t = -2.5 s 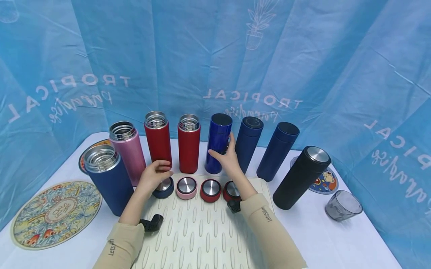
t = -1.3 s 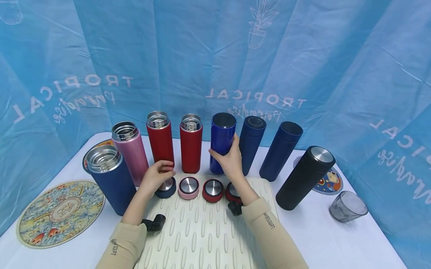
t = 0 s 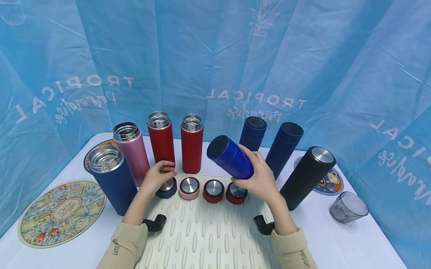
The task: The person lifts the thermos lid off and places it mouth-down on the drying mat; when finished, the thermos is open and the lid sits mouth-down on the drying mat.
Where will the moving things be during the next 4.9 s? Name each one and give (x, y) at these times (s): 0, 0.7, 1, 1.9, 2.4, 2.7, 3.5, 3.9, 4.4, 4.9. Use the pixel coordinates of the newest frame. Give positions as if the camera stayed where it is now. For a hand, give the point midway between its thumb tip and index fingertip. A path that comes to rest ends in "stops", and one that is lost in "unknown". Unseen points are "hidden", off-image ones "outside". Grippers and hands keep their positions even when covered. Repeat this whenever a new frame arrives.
glossy blue thermos body: (240, 166) (245, 178) (245, 179) (244, 183) (243, 183) (242, 182) (243, 181) (242, 180) (242, 180) (246, 179)
glossy blue thermos lid: (220, 149) (207, 170) (205, 173) (203, 177) (202, 178) (201, 177) (201, 177) (200, 177) (199, 179) (205, 175)
left hand: (171, 168) (173, 167) (177, 165) (201, 175) (200, 176) (199, 175) (198, 169) (197, 168) (196, 168) (200, 172)
right hand: (231, 162) (226, 175) (224, 177) (222, 181) (221, 182) (220, 181) (221, 180) (221, 180) (221, 180) (224, 179)

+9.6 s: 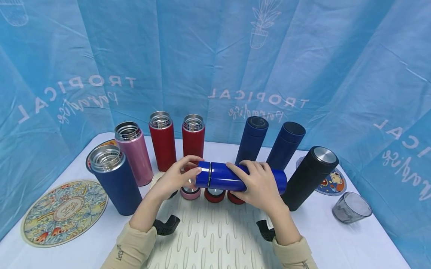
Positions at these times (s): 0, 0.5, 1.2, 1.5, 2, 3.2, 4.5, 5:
glossy blue thermos body: (248, 178) (249, 177) (249, 176) (249, 176) (248, 176) (239, 150) (221, 149) (219, 148)

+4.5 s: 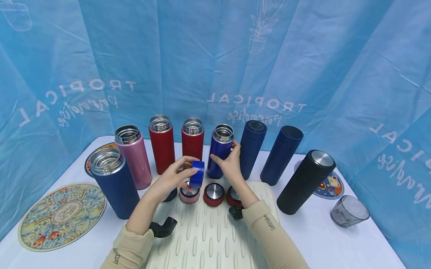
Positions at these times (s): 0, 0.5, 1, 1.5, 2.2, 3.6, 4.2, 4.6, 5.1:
glossy blue thermos lid: (197, 174) (198, 176) (187, 184) (170, 205) (165, 211) stops
matte navy thermos body: (249, 153) (249, 153) (249, 153) (249, 153) (249, 153) (249, 153) (252, 153) (253, 154) (251, 164)
matte navy thermos lid: (255, 129) (255, 129) (255, 129) (255, 129) (255, 129) (255, 129) (258, 128) (256, 125) (235, 142)
left hand: (194, 164) (195, 166) (186, 178) (171, 202) (165, 211) stops

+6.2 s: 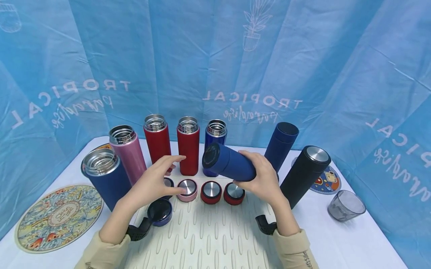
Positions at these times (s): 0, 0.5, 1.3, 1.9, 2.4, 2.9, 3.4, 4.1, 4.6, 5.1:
matte navy thermos body: (245, 170) (244, 173) (243, 180) (242, 180) (242, 179) stops
matte navy thermos lid: (215, 158) (208, 166) (199, 178) (197, 179) (196, 179) (197, 177) stops
left hand: (181, 174) (190, 170) (196, 179) (194, 178) (193, 173) (193, 176) (192, 170) (193, 175) (192, 169) (194, 174)
right hand: (232, 166) (228, 171) (222, 179) stops

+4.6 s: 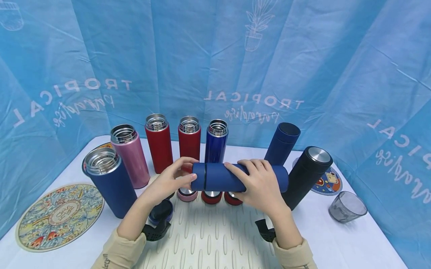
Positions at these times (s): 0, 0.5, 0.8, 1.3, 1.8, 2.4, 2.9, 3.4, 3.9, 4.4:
matte navy thermos body: (246, 178) (246, 178) (246, 178) (245, 178) (246, 178) (247, 177) (246, 178) (246, 177) (246, 174) (243, 163)
left hand: (193, 169) (195, 174) (195, 174) (194, 169) (196, 177) (195, 173) (196, 178) (196, 171) (191, 165) (190, 165)
right hand: (224, 179) (224, 178) (224, 179) (224, 179) (224, 178) (225, 178) (224, 178) (225, 177) (226, 175) (238, 163)

